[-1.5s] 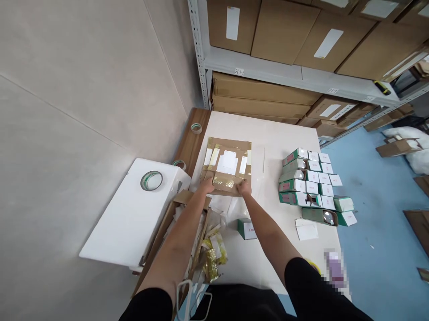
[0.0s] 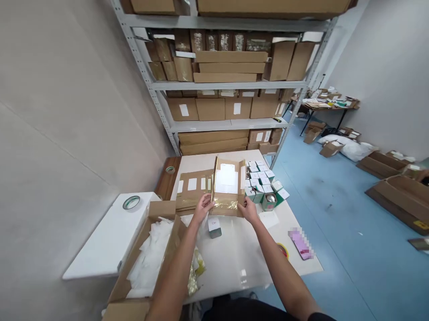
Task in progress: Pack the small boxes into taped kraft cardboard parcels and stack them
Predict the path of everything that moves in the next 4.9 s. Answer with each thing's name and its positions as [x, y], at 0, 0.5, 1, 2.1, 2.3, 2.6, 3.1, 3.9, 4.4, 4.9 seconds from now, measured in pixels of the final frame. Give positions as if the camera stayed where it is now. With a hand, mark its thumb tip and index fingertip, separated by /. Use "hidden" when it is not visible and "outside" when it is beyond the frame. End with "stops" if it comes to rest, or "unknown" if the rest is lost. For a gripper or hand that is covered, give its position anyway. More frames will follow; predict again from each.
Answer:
small kraft cardboard carton: [228, 186] [246, 226] [243, 242] [246, 246] stops
left hand: [215, 201]/[213, 195] [238, 244]/[232, 234] [238, 255]/[236, 253] [235, 243]/[227, 234] [235, 250]/[227, 237] [235, 249]/[227, 236] [230, 250]/[230, 243] [233, 250]/[226, 243] [233, 254]/[227, 242] [234, 259]/[221, 244]
right hand: [239, 203]/[244, 204] [260, 245]/[260, 244] [255, 283]/[251, 259] [266, 262]/[263, 245] [263, 256]/[257, 239] [264, 260]/[260, 244] [266, 252]/[265, 252] [261, 251]/[261, 237] [259, 249]/[257, 237] [226, 255]/[232, 251]

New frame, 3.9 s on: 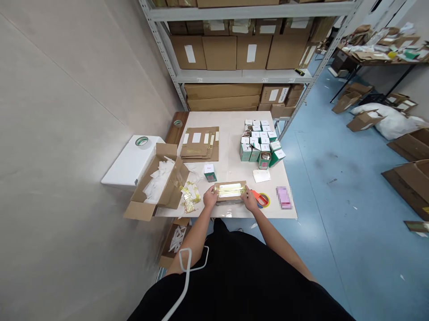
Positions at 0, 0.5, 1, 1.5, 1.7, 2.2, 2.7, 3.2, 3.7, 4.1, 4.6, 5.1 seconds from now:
right hand: [242, 195]/[245, 186] [240, 192]/[240, 184] [212, 191]/[218, 191] [219, 188]/[218, 191] [219, 187]/[219, 191] [219, 188]/[219, 192] [220, 189]/[219, 193] [220, 186]/[220, 191] [218, 184]/[219, 189] stops

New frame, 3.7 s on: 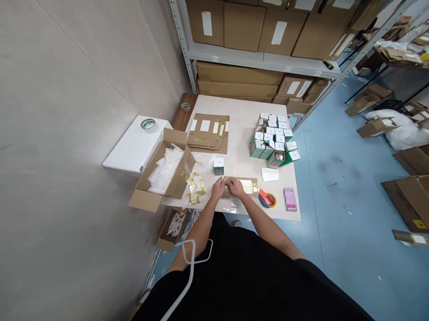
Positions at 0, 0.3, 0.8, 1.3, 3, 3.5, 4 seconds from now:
small kraft cardboard carton: [241, 187] [241, 186] [241, 186] [241, 189] [235, 186] [231, 185] [228, 184]
strip of yellowish used tape: hidden hidden [242, 183] [237, 186] [236, 181] [245, 180] [291, 184]
right hand: [228, 180]/[228, 185] [225, 180]/[226, 184] [227, 179]/[227, 183] [227, 179]/[227, 183] [245, 178]/[244, 182] [259, 175]/[260, 182] [294, 175]/[289, 181]

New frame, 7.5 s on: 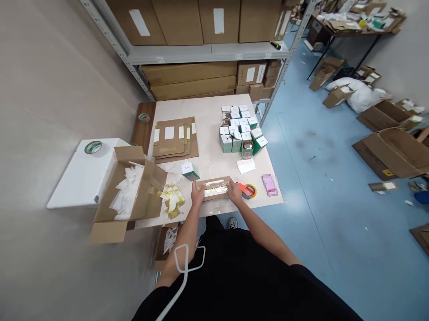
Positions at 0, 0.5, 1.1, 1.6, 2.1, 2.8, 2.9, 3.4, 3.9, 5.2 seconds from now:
orange and blue tape dispenser: [247, 190] [245, 189] [257, 182] [247, 177] [240, 180] [229, 190] stops
small kraft cardboard carton: [214, 189] [215, 188] [217, 187] [226, 188] [226, 191] stops
left hand: [204, 183]/[197, 180] [202, 183]/[197, 179] [203, 182]/[201, 178] [212, 180]/[210, 175] [213, 184]/[212, 179] [221, 174]/[224, 185] [223, 174]/[226, 183] [219, 177]/[218, 176] [214, 177]/[213, 177] [206, 181]/[207, 181]
right hand: [228, 184]/[229, 179] [244, 191]/[244, 189] [256, 188]/[253, 185] [245, 182]/[248, 182] [240, 186]/[243, 185] [231, 197]/[233, 193] [231, 197]/[232, 193] [233, 196]/[234, 192] [229, 189]/[232, 188] [227, 188]/[234, 189]

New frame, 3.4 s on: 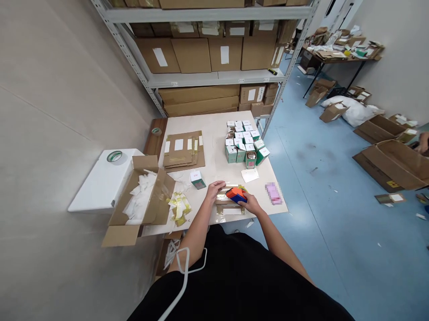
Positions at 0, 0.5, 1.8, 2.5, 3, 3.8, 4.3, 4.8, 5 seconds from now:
orange and blue tape dispenser: [237, 194] [235, 193] [234, 193] [236, 192] [233, 193] [233, 192] [236, 192] [257, 192] [268, 193]
left hand: [226, 183]/[225, 182] [221, 183]/[220, 183] [214, 187]/[214, 188] [206, 189]/[207, 190] [208, 194]/[209, 196] [225, 204]/[219, 186] stops
right hand: [239, 202]/[240, 198] [235, 194]/[238, 194] [233, 193]/[240, 195] [235, 193]/[241, 193] [232, 193]/[240, 193] [234, 193]/[240, 192] [234, 193]/[242, 192] [256, 193]/[264, 194] [266, 193]/[274, 194]

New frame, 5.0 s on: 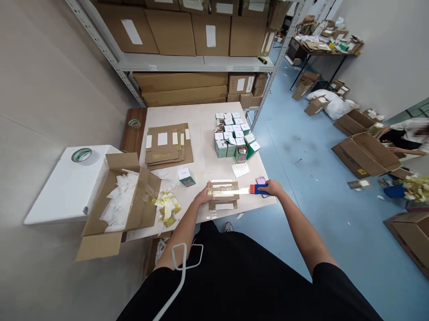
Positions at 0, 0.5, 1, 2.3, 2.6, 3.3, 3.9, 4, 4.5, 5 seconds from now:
orange and blue tape dispenser: [259, 188] [247, 192] [250, 189] stops
small kraft cardboard carton: [223, 193] [223, 194] [223, 193] [220, 181] [221, 189] [221, 185] [219, 189] [219, 191] [221, 187] [214, 186]
left hand: [216, 200]/[211, 182] [217, 200]/[211, 182] [217, 200]/[209, 181] [205, 180]/[203, 178] [211, 190]/[204, 186] [207, 189]/[202, 187] [214, 198]/[213, 190] [216, 204]/[211, 193] [215, 198]/[213, 199] [209, 204]/[209, 204]
right hand: [258, 189]/[265, 189] [243, 190]/[246, 189] [245, 192]/[246, 191] [235, 183]/[236, 180] [234, 191]/[236, 186] [237, 187]/[237, 185] [231, 193]/[229, 189] [232, 194]/[231, 189] [231, 200]/[238, 188] [227, 191]/[232, 179]

